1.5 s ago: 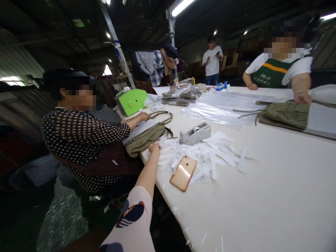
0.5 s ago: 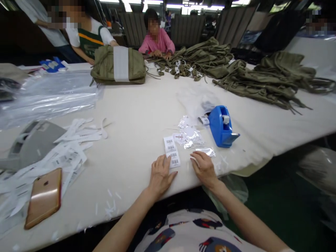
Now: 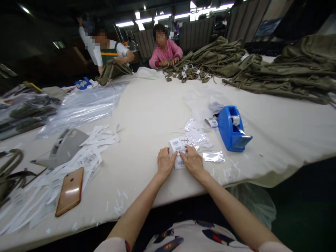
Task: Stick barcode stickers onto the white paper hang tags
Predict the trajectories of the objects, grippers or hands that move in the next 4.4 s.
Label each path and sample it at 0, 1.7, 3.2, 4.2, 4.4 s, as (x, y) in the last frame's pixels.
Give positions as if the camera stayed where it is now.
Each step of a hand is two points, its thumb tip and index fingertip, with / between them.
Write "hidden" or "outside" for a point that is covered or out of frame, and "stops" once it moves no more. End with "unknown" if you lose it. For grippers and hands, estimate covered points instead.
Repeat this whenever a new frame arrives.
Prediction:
white paper hang tag: hidden (187, 125) (160, 169) (148, 180) (144, 181)
clear plastic tag sleeve: hidden (183, 126) (162, 172) (149, 181) (135, 188)
left hand: (175, 153)/(171, 150) (184, 119)/(181, 120) (169, 175)/(165, 180) (154, 176)/(151, 179) (145, 177)/(141, 181)
right hand: (183, 153)/(184, 148) (204, 146)/(201, 143) (178, 164)/(178, 163) (162, 168)/(164, 173) (158, 170)/(160, 174)

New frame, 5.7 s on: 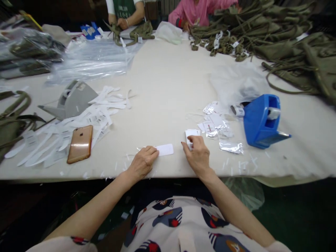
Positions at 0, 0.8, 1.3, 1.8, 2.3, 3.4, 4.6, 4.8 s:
barcode sticker backing sheet: (192, 137) (191, 138) (191, 141) (192, 145) (191, 133) (195, 153) (193, 150) (203, 140)
left hand: (153, 156)/(160, 156) (193, 141)/(188, 143) (193, 144)/(189, 146) (194, 148)/(189, 151) (192, 139)/(191, 143) (197, 154)/(195, 155) (201, 152)/(200, 147) (209, 142)/(206, 140)
right hand: (185, 142)/(187, 138) (219, 160)/(213, 149) (233, 164)/(233, 184) (213, 144)/(212, 157) (197, 161)/(192, 152) (209, 134)/(201, 133) (208, 148)/(202, 150) (234, 142)/(231, 138)

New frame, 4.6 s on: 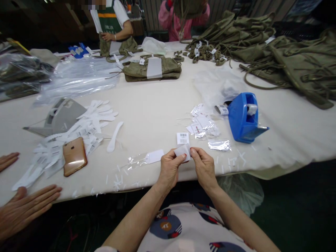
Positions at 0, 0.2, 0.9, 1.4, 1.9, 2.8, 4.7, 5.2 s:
barcode sticker backing sheet: (182, 153) (191, 143) (196, 133) stops
barcode sticker: hidden (210, 136) (199, 165) (186, 166) (185, 163) (180, 164) (170, 162) (166, 168)
left hand: (187, 154)/(186, 150) (193, 144)/(192, 142) (189, 164)/(188, 173) (179, 169)/(177, 174) (161, 179)/(157, 182) (110, 188)/(101, 184) (153, 167)/(157, 170) (156, 161)/(160, 171)
right hand: (193, 150)/(189, 152) (215, 141)/(213, 138) (206, 166)/(216, 156) (194, 159)/(200, 158) (189, 163)/(196, 155) (182, 164)/(183, 157) (174, 166)/(178, 153) (172, 164)/(174, 159)

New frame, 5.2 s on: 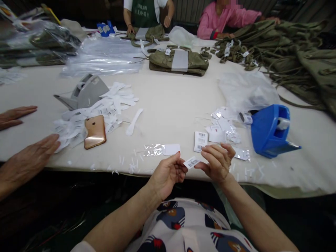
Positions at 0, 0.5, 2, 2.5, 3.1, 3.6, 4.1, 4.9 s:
barcode sticker: (191, 162) (181, 159) (174, 151) (173, 151) (172, 151) (172, 150) (173, 150) (169, 147)
left hand: (181, 154)/(184, 164) (177, 156)/(174, 160) (165, 155)/(169, 154) (165, 155)/(170, 153) (166, 155)/(169, 154) (157, 149)/(155, 144) (163, 151)/(162, 151) (171, 146)/(168, 146)
right hand: (196, 160)/(202, 156) (198, 154)/(196, 149) (175, 146)/(176, 148) (176, 147)/(177, 145) (172, 162)/(169, 152) (176, 151)/(176, 145) (178, 151)/(180, 147) (181, 148)/(181, 146)

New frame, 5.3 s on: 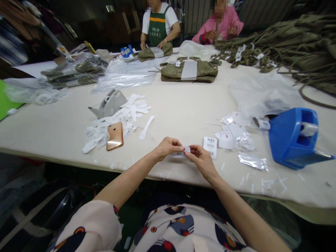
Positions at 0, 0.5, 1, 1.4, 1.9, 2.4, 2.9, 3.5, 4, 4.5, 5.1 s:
white paper hang tag: (181, 151) (192, 149) (195, 130) (189, 113) stops
clear plastic tag sleeve: hidden hidden (193, 130) (189, 113) stops
barcode sticker backing sheet: (226, 141) (226, 141) (226, 141) (228, 141) (231, 142) (240, 140) (224, 146) (214, 157) (211, 159) (209, 159) (190, 179)
barcode sticker: (180, 153) (192, 149) (196, 131) (190, 113) stops
barcode sticker: hidden hidden hidden hidden hidden hidden (224, 141) (216, 158) (214, 159) (210, 158) (216, 170)
left hand: (186, 149)/(183, 150) (179, 153)/(177, 152) (175, 126)/(172, 128) (175, 110)/(170, 106) (228, 139)/(227, 135) (236, 135)/(232, 135) (220, 150)/(226, 148) (221, 166)/(220, 163) (214, 164)/(219, 163) (212, 164)/(215, 165) (189, 178)/(191, 181)
right hand: (187, 152)/(189, 149) (195, 148)/(196, 147) (205, 127)/(208, 126) (219, 112)/(221, 112) (257, 148)/(254, 145) (263, 150)/(260, 145) (238, 163)/(236, 161) (219, 162)/(218, 152) (216, 163)/(211, 156) (215, 161)/(211, 158) (221, 174)/(226, 159)

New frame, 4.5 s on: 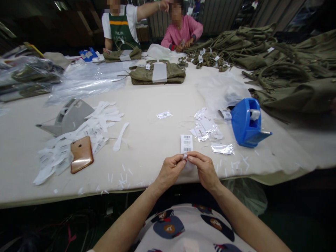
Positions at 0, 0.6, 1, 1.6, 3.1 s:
barcode sticker backing sheet: (185, 157) (171, 181) (129, 214) (111, 231) hidden
barcode sticker: (185, 156) (190, 167) (184, 170) (183, 172) (177, 175)
left hand: (187, 161)/(191, 161) (168, 181)/(171, 183) (128, 213)/(129, 216) (109, 231)/(113, 231) (152, 192)/(152, 194)
right hand: (189, 158)/(186, 156) (194, 170)/(196, 154) (190, 172)/(188, 156) (187, 173)/(185, 157) (179, 175)/(179, 163)

